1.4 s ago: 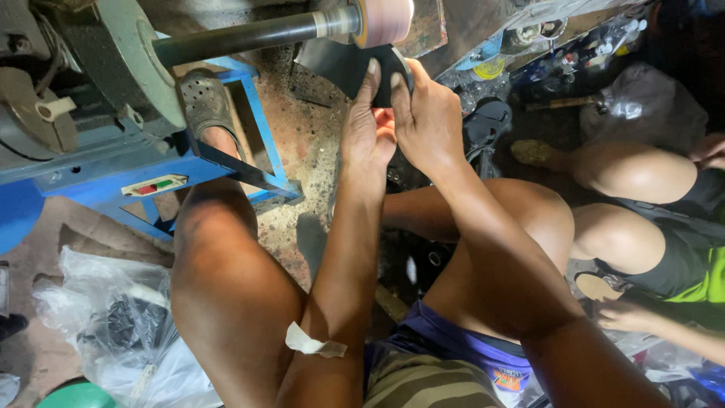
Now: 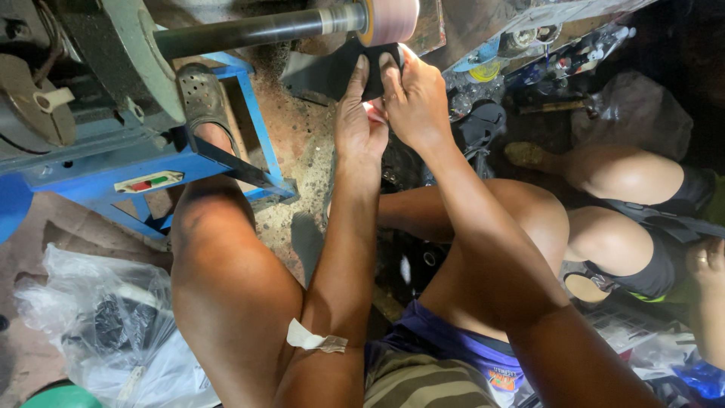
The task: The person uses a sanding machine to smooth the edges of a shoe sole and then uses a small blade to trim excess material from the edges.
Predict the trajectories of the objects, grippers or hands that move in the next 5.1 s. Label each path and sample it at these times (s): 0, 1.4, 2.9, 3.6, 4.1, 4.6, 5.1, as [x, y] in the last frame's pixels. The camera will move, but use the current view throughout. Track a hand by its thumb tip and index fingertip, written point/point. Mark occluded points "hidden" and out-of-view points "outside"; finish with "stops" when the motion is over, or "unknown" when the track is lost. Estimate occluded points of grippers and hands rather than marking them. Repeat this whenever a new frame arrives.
black rubber shoe sole: [342, 70] [364, 69] [353, 63] [365, 62] stops
left hand: [359, 65]/[365, 60] [385, 70]/[387, 66] [370, 58]/[377, 54] [356, 53]/[370, 47] [355, 48]/[371, 44] [364, 52]/[380, 51] [363, 53]/[380, 52]
right hand: [384, 58]/[382, 60] [410, 67]/[407, 56] [396, 51]/[394, 57] [386, 72]/[381, 62] [384, 74]/[386, 57] [393, 82]/[394, 62] [393, 90]/[388, 80]

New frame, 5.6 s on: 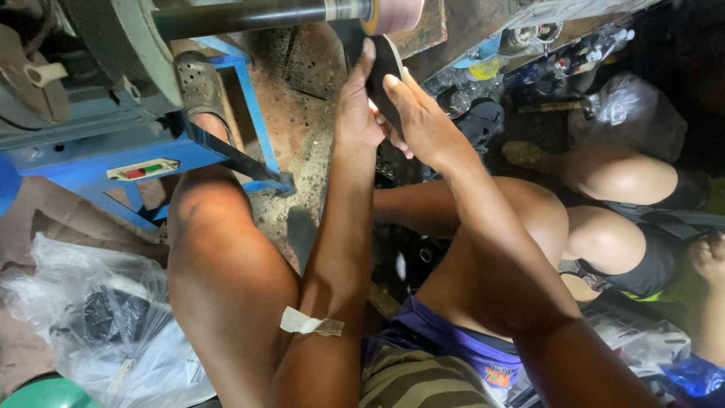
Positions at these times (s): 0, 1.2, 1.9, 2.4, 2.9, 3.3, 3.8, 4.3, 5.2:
black rubber shoe sole: [377, 66] [385, 65] [377, 64] [388, 72] [372, 68] [383, 66] [380, 153] [440, 218] [525, 338]
left hand: [362, 49]/[386, 61] [372, 49]/[391, 53] [357, 40]/[379, 41] [371, 48]/[391, 51] [349, 37]/[373, 44] [355, 32]/[381, 37] [386, 119]/[403, 124] [448, 232]/[471, 209] [442, 390]/outside
right hand: [389, 80]/[376, 94] [400, 91]/[387, 76] [386, 75]/[381, 62] [404, 95]/[406, 77] [390, 84]/[381, 84] [400, 88]/[393, 52] [461, 172]/[439, 150] [484, 169]/[480, 164] [574, 307]/[580, 288]

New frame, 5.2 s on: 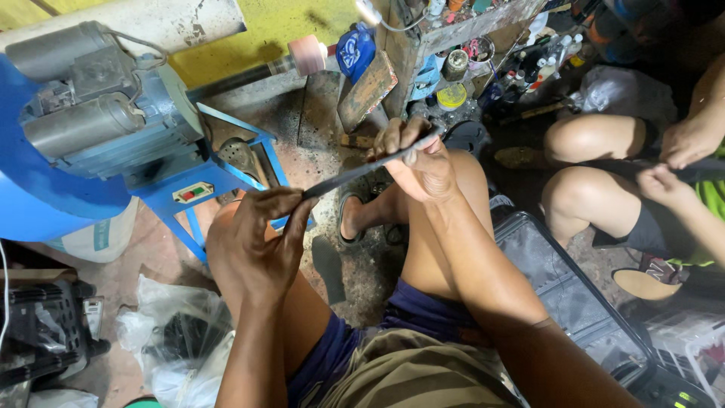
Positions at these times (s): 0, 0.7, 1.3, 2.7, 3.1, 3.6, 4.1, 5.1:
black rubber shoe sole: [365, 169] [348, 181] [338, 147] [349, 104] [350, 110] [348, 115] stops
left hand: [313, 200]/[292, 197] [327, 215]/[314, 203] [303, 134]/[322, 129] [321, 81]/[335, 82] [322, 84]/[336, 84] [318, 86]/[337, 91] [324, 93]/[341, 109] [321, 86]/[336, 93]
right hand: [410, 157]/[409, 145] [391, 146]/[374, 116] [344, 147]/[324, 148] [333, 79]/[331, 97] [337, 86]/[338, 98] [338, 99]/[337, 111] stops

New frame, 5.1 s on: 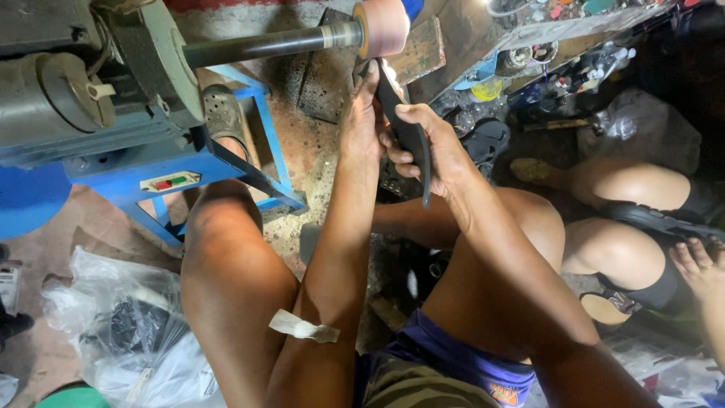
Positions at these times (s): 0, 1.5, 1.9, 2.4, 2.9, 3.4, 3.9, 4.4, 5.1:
black rubber shoe sole: [402, 125] [399, 114] [401, 122] [397, 153] [403, 124] [382, 110] [391, 105] [387, 115] [387, 114]
left hand: [371, 67]/[386, 78] [367, 58]/[383, 72] [368, 66]/[389, 86] [373, 84]/[375, 82] [376, 101]/[386, 92] [357, 83]/[372, 80] [356, 55]/[369, 65] [361, 68]/[378, 75] [355, 61]/[371, 67]
right hand: [406, 109]/[392, 121] [403, 95]/[386, 110] [407, 107]/[388, 121] [394, 133]/[393, 133] [402, 114]/[390, 132] [384, 123]/[376, 121] [387, 84]/[380, 98] [387, 113]/[375, 111] [385, 118]/[372, 109]

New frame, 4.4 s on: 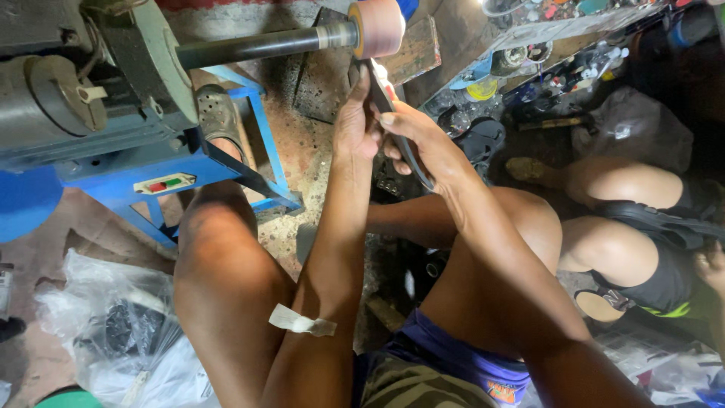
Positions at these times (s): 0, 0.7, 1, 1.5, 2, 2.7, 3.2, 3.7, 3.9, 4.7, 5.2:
black rubber shoe sole: [387, 119] [388, 118] [388, 122] [378, 112] [391, 130] [356, 89] [356, 77] [351, 69] [354, 72] [349, 69] [359, 73]
left hand: [361, 72]/[378, 79] [355, 65]/[371, 71] [359, 67]/[373, 62] [317, 83]/[337, 77] [376, 188]/[371, 199] [353, 104]/[358, 110] [345, 88]/[350, 101] [345, 85]/[356, 97] [350, 85]/[358, 98] [350, 84]/[359, 87] [364, 89]/[361, 96]
right hand: [388, 118]/[376, 116] [386, 122]/[372, 114] [387, 135]/[376, 125] [414, 130]/[401, 123] [410, 117]/[410, 121] [374, 91]/[365, 86] [371, 70]/[370, 78] [373, 66]/[368, 67] [379, 71]/[369, 71] [375, 72]/[370, 69] [396, 80]/[390, 78]

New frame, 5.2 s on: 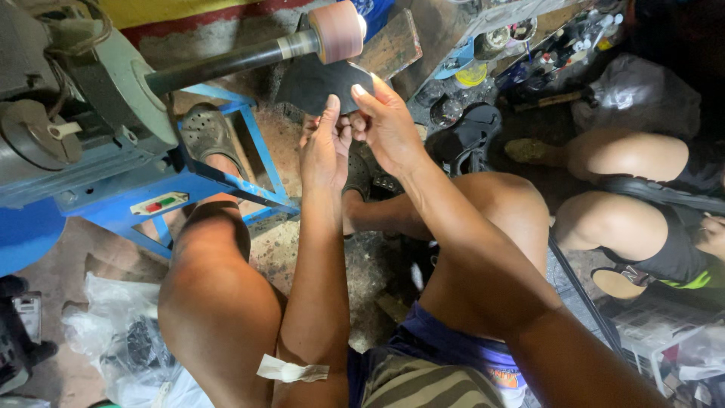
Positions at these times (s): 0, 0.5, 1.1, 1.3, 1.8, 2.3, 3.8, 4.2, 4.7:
black rubber shoe sole: [321, 85] [328, 92] [329, 88] [329, 91] [333, 96] [328, 91] [341, 98] stops
left hand: [330, 100]/[329, 106] [310, 93]/[320, 92] [315, 93]/[318, 85] [318, 97]/[322, 88] [313, 92]/[328, 86] [315, 90]/[320, 80] [328, 88]/[335, 79] [315, 82]/[335, 76] [316, 76]/[333, 68]
right hand: [357, 89]/[351, 87] [339, 97]/[339, 97] [346, 86]/[343, 87] [354, 92]/[348, 83] [344, 96]/[341, 90] [353, 96]/[346, 82] [362, 119]/[353, 77] [347, 114]/[335, 85] [348, 107]/[339, 70]

